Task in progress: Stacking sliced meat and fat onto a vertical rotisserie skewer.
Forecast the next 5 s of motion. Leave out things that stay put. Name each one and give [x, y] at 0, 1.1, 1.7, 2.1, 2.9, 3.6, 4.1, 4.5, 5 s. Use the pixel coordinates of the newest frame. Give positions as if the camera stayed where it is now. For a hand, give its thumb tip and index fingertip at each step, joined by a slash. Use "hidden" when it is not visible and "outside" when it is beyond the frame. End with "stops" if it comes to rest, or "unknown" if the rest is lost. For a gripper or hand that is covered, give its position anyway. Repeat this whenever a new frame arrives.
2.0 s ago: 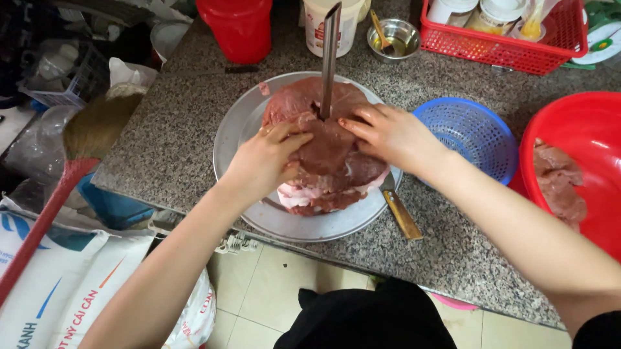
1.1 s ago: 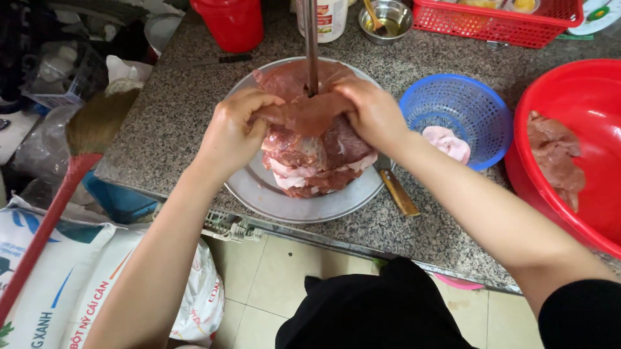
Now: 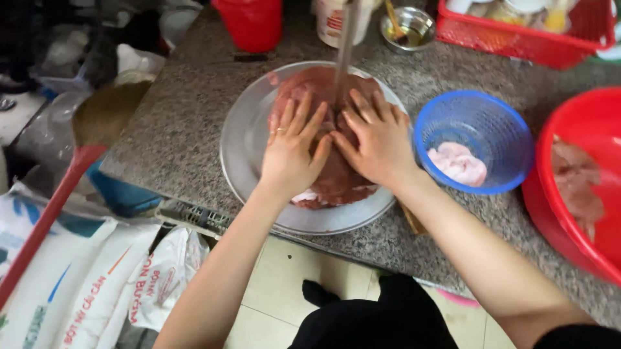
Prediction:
small red meat slice: [335, 174] [350, 165] stops
large sheet of white pork fat: hidden [393, 98] [367, 88] [392, 80] [535, 133] [573, 161] [597, 164] [579, 151] [562, 170]
left hand: [326, 140]/[325, 107] [276, 261]/[270, 251] unknown
right hand: [334, 135]/[346, 111] [459, 123]/[460, 116] [367, 101]/[364, 92] [385, 67]/[387, 68] [548, 122]/[550, 104] [598, 149]/[606, 132] [619, 147]/outside [592, 153]/[609, 142] [581, 149]/[595, 137]

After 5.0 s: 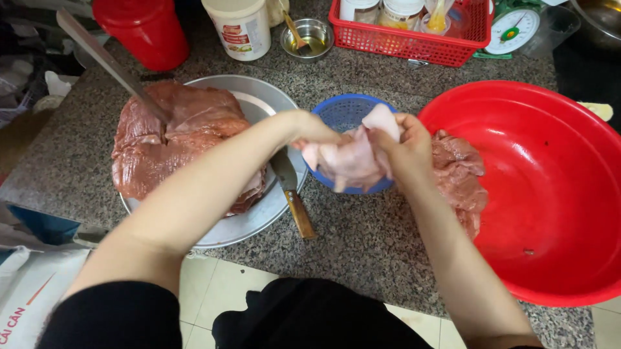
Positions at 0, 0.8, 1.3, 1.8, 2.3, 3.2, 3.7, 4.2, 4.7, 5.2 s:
large sheet of white pork fat: [354, 153] [367, 158] [367, 155] [369, 158] [361, 164] [339, 134] [233, 69] [10, 68] outside [55, 67]
left hand: [352, 148]/[332, 143] [360, 151]/[346, 150] [367, 140]/[360, 153] [349, 134]/[361, 141] [360, 165]/[347, 158] [360, 108]/[359, 112] outside outside outside outside
right hand: [371, 131]/[385, 118] [381, 160]/[376, 132] [380, 156]/[382, 131] [380, 145]/[386, 127] [345, 195]/[352, 168] [374, 140]/[379, 101] [305, 69]/[294, 73] outside outside outside

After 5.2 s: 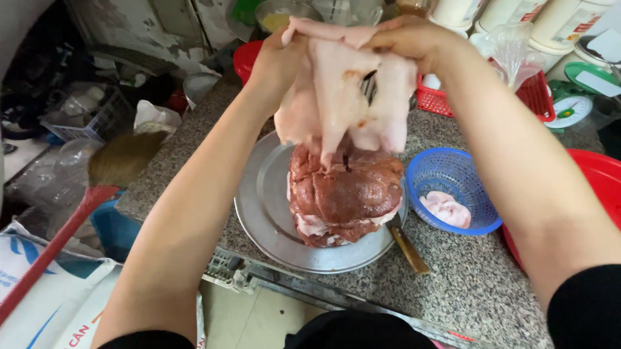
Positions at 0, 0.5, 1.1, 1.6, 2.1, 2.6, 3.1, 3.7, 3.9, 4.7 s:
large sheet of white pork fat: [344, 92] [321, 122] [347, 142] [342, 161] [339, 164] [348, 166] [336, 157] [313, 147] [307, 151] [335, 158]
wooden-handled knife: [400, 236] [400, 236] [400, 236] [400, 236] [400, 236] [400, 236] [400, 236] [400, 236] [400, 236] [413, 246]
left hand: [302, 38]/[309, 25] [295, 90]/[305, 75] [298, 91]/[316, 102] [284, 103]/[290, 118] [276, 132]/[279, 146] [280, 137]/[286, 154] [295, 159]/[289, 161] [291, 139]/[295, 152] [284, 133]/[292, 138] [285, 147]/[284, 155]
right hand: [369, 49]/[367, 47] [367, 134]/[361, 132] [392, 99]/[378, 114] [377, 104]/[373, 114] [397, 141]/[393, 134] [409, 162]/[417, 155] [335, 209]/[334, 181] [319, 191]/[313, 200] [305, 188]/[298, 192] [395, 230]/[406, 226]

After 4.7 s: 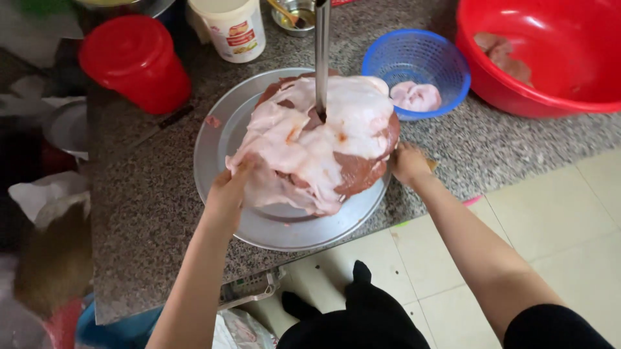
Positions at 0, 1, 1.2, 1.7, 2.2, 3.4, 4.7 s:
large sheet of white pork fat: [315, 141] [292, 142] [292, 143] [277, 145] [279, 141] [286, 136] [286, 136]
wooden-handled knife: [412, 162] [322, 188] [288, 191] [234, 152] [239, 173] [330, 148] [301, 215]
narrow strip of pork fat: hidden hidden hidden hidden [241, 205] [283, 190] [265, 220]
left hand: [249, 160]/[251, 167] [241, 154]/[249, 158] [239, 155]/[246, 160] [228, 158]/[234, 180] [216, 185]/[226, 199] [270, 194]/[257, 187] [254, 189]/[249, 186]
right hand: [389, 158]/[395, 147] [362, 255]/[355, 214] [323, 248]/[317, 207] [271, 195]/[266, 163] [284, 223]/[276, 189] [379, 214]/[368, 177] [344, 256]/[331, 230]

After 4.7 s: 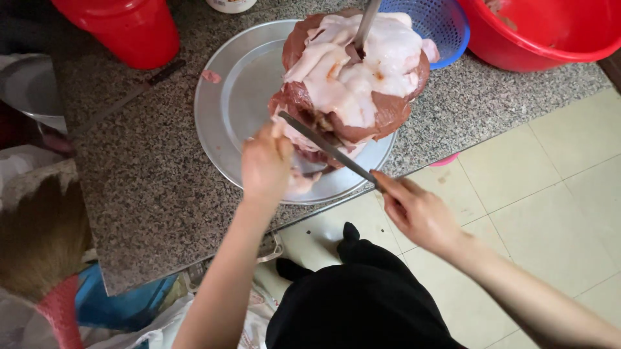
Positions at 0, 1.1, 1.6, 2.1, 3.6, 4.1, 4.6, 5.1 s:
large sheet of white pork fat: [354, 70] [370, 72] [368, 74] [415, 54] [375, 54] [375, 58] [356, 76] [356, 76]
wooden-handled knife: [344, 160] [463, 157] [432, 119] [449, 120] stops
narrow strip of pork fat: [296, 173] [261, 137] [261, 137] [261, 137] [261, 137] [261, 137] [261, 137] hidden
left hand: [286, 139]/[279, 137] [334, 63]/[313, 63] [321, 34]/[306, 29] [391, 83]/[382, 65] [427, 80]/[417, 79] [432, 88]/[429, 93] [532, 105]/[552, 90] outside
right hand: [384, 200]/[370, 175] [473, 192]/[477, 174] [455, 136]/[453, 123] [424, 2]/outside [441, 79]/[443, 70] [453, 85]/[453, 82] [536, 106]/[534, 97] outside

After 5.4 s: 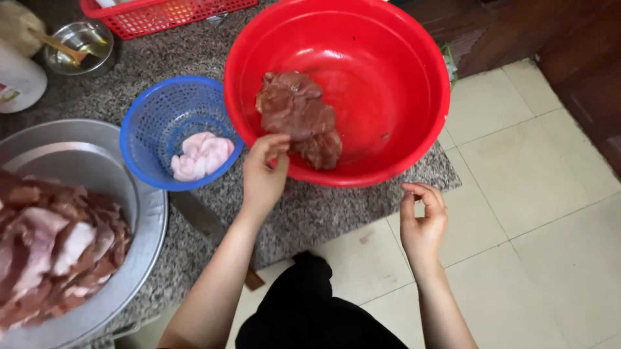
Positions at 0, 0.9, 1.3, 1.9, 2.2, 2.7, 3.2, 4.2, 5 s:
dark red meat slice: [294, 109] [301, 79] [357, 28] [366, 60] [398, 53] stops
long reddish-brown meat slice: [322, 150] [322, 150] [322, 150] [322, 150] [322, 150] [317, 121] [330, 84] [343, 48] [326, 32]
left hand: [284, 159]/[288, 141] [247, 91]/[255, 75] [253, 89]/[261, 73] [262, 85]/[270, 70] [257, 86]/[267, 69] [258, 85]/[269, 68] [340, 103]/[308, 74] [318, 57]/[325, 52] [298, 37]/[305, 36]
right hand: [408, 195]/[401, 188] [325, 95]/[312, 81] [353, 20]/[358, 25] [369, 81]/[390, 58] [328, 75]/[328, 62] [304, 89]/[305, 80] [331, 48]/[331, 31] [362, 12]/outside [354, 17]/[350, 3]

